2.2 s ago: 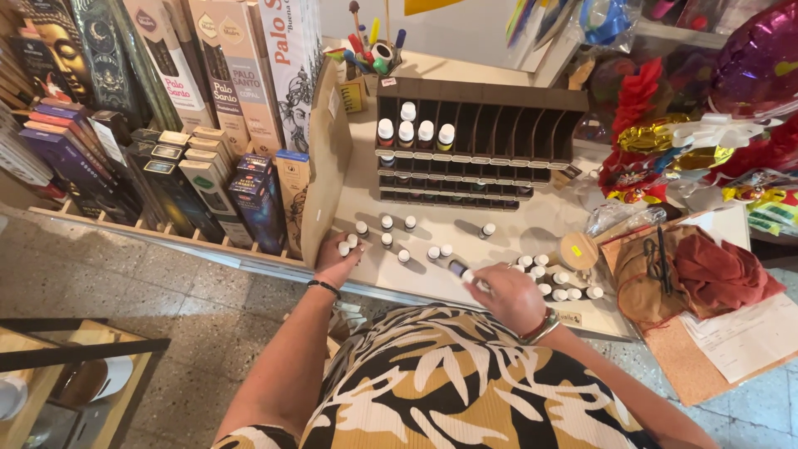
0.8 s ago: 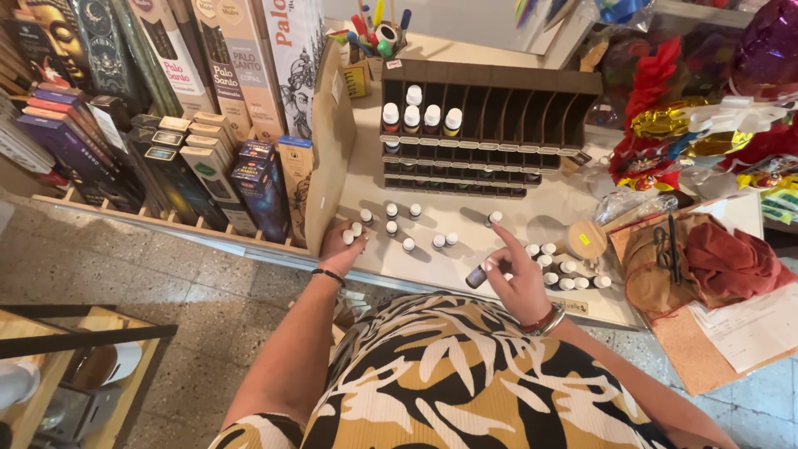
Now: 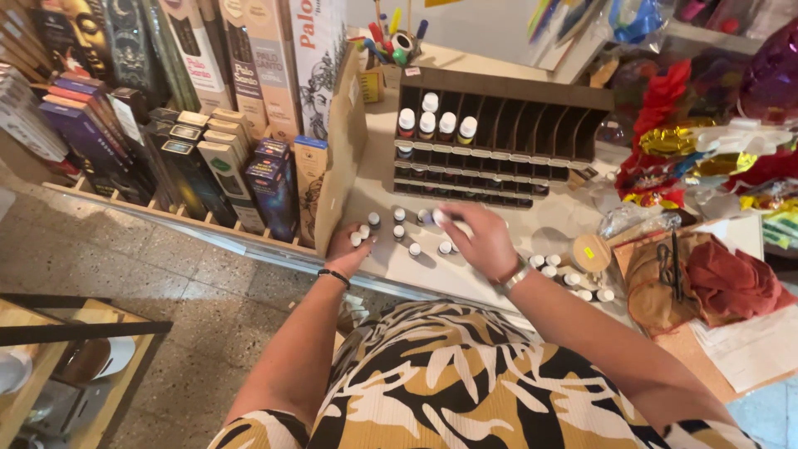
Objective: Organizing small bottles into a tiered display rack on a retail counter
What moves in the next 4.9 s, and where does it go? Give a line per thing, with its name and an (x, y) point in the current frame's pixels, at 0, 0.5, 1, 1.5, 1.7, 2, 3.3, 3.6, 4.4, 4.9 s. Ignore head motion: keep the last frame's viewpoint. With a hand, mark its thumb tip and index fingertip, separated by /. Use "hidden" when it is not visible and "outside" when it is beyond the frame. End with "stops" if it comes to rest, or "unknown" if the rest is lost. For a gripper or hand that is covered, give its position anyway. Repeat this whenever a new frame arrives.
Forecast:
purple-label bottle with white cap: (431, 217) (401, 159) hidden hidden hidden hidden hidden hidden hidden hidden
yellow-label bottle with white cap: hidden hidden hidden hidden hidden hidden (513, 287) (508, 276) (534, 277) (538, 275)
right hand: (442, 224)/(439, 209) (403, 171)/(406, 160) (410, 169)/(402, 156) (386, 191)/(409, 149) (388, 193)/(413, 148) (395, 199)/(404, 152) (516, 299)/(514, 280) (508, 277)/(507, 269) (548, 269)/(547, 253) (553, 267)/(552, 252)

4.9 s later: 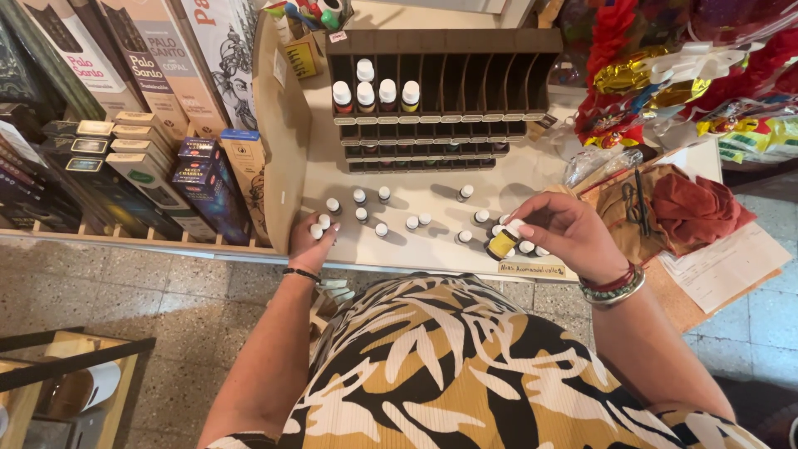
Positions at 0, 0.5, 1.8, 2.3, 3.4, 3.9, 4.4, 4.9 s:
yellow-label bottle with white cap: (504, 241) (499, 237) (415, 101) (409, 76) stops
pale yellow-label bottle with white cap: hidden hidden hidden hidden (489, 229) (492, 239) (472, 188) (432, 98)
right hand: (518, 231)/(515, 215) (514, 226)/(511, 211) (419, 93)/(414, 81) (436, 102)/(433, 89) (503, 216)/(489, 201) (505, 226)/(489, 216) (489, 184)/(483, 167) (442, 101)/(427, 77)

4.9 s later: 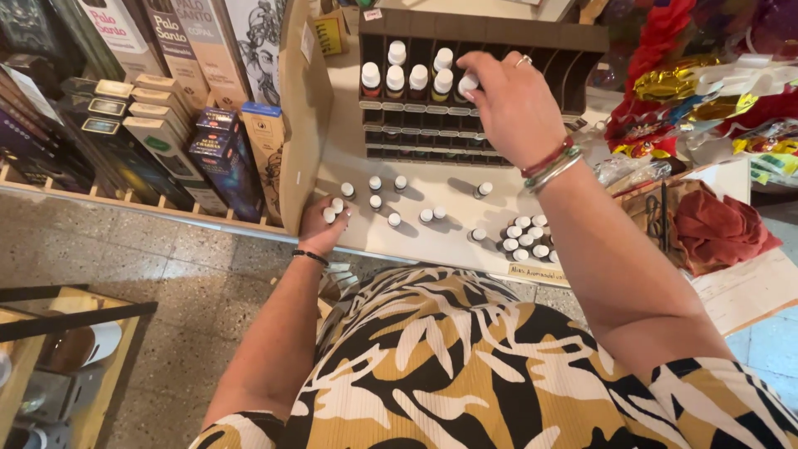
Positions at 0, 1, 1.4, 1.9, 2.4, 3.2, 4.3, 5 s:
dark red-label bottle with white cap: hidden (507, 243) (519, 213) (524, 221) (525, 227) (475, 299) (412, 76) (415, 47)
right hand: (476, 91)/(464, 64) (510, 251)/(514, 239) (535, 212)/(530, 198) (534, 239)/(539, 230) (537, 241)/(540, 237) (476, 313)/(459, 285) (412, 75)/(412, 61) (426, 84)/(432, 55)

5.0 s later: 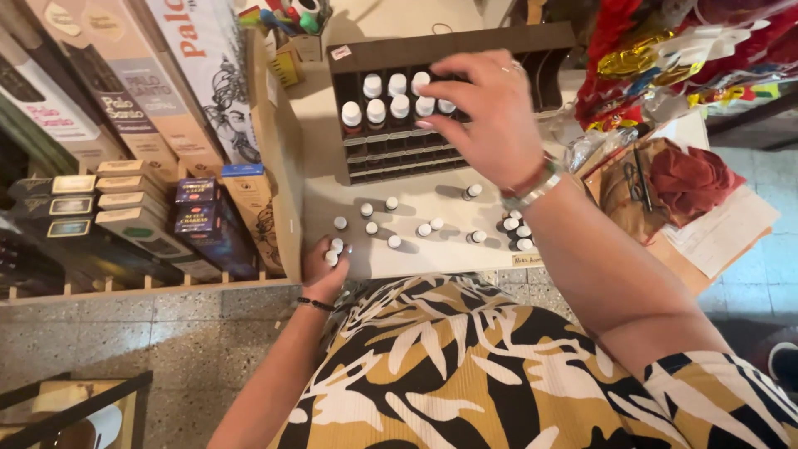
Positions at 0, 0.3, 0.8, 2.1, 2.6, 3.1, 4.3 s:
small dark bottle with white cap: hidden hidden (507, 219) (404, 111) (393, 99) hidden hidden
right hand: (420, 118)/(422, 90) (535, 176)/(539, 170) (505, 226)/(514, 214) (429, 116)/(404, 112) (420, 98)/(387, 109) (462, 117)/(433, 102) (574, 212)/(563, 194)

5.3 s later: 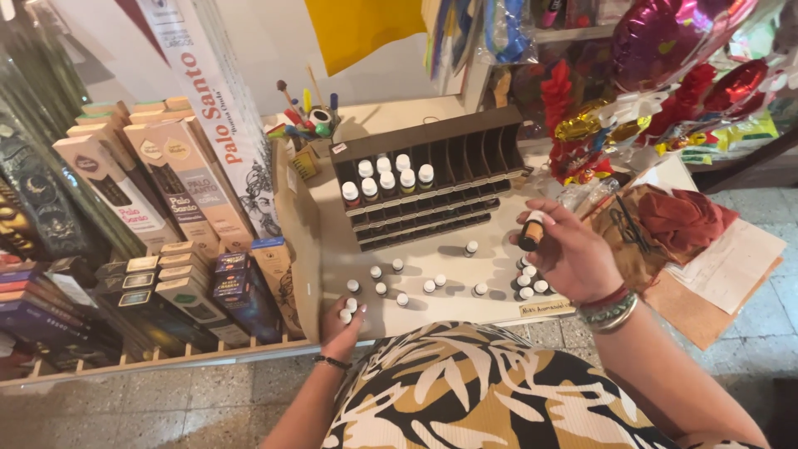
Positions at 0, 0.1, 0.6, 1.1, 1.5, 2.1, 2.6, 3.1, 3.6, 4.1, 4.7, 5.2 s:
orange-label bottle with white cap: (532, 231) (515, 237) (448, 265) (373, 182) (369, 194) hidden hidden hidden hidden hidden hidden hidden
small dark bottle with white cap: hidden hidden hidden hidden hidden hidden (525, 259) (497, 251) stops
right hand: (546, 218)/(528, 205) (526, 231)/(511, 216) (449, 264)/(438, 237) (371, 193)/(369, 169) (371, 202)/(365, 183) (429, 192)/(428, 175) (520, 265)/(530, 256) (520, 262)/(530, 255) (534, 253)/(532, 238) (536, 240)/(526, 226) (530, 234)/(517, 224) (527, 236)/(513, 226)

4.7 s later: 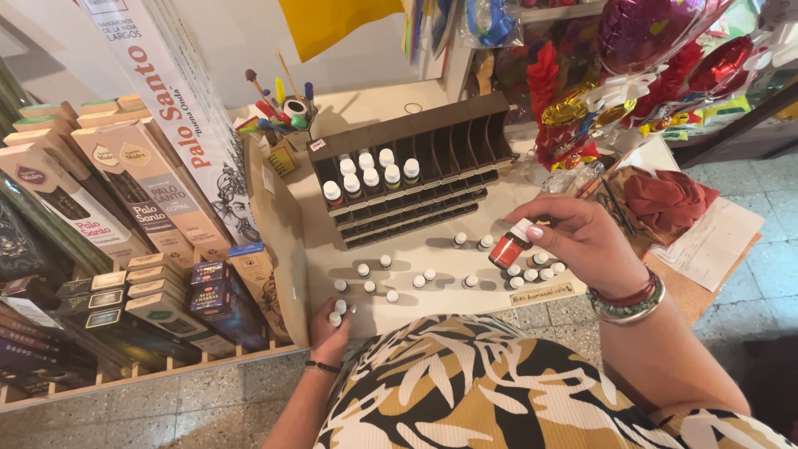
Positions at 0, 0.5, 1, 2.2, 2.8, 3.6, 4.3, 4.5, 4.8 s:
bright red-label bottle with white cap: (510, 246) (507, 254) (504, 242) (442, 268) (411, 300) (351, 189) (327, 184) (327, 175) (327, 175)
right hand: (523, 232)/(509, 220) (519, 234)/(504, 223) (518, 231)/(507, 214) (447, 272)/(446, 254) (417, 305)/(416, 290) (366, 196)/(362, 182) (338, 176)/(337, 180) (343, 171)/(334, 170) (473, 199)/(472, 192)

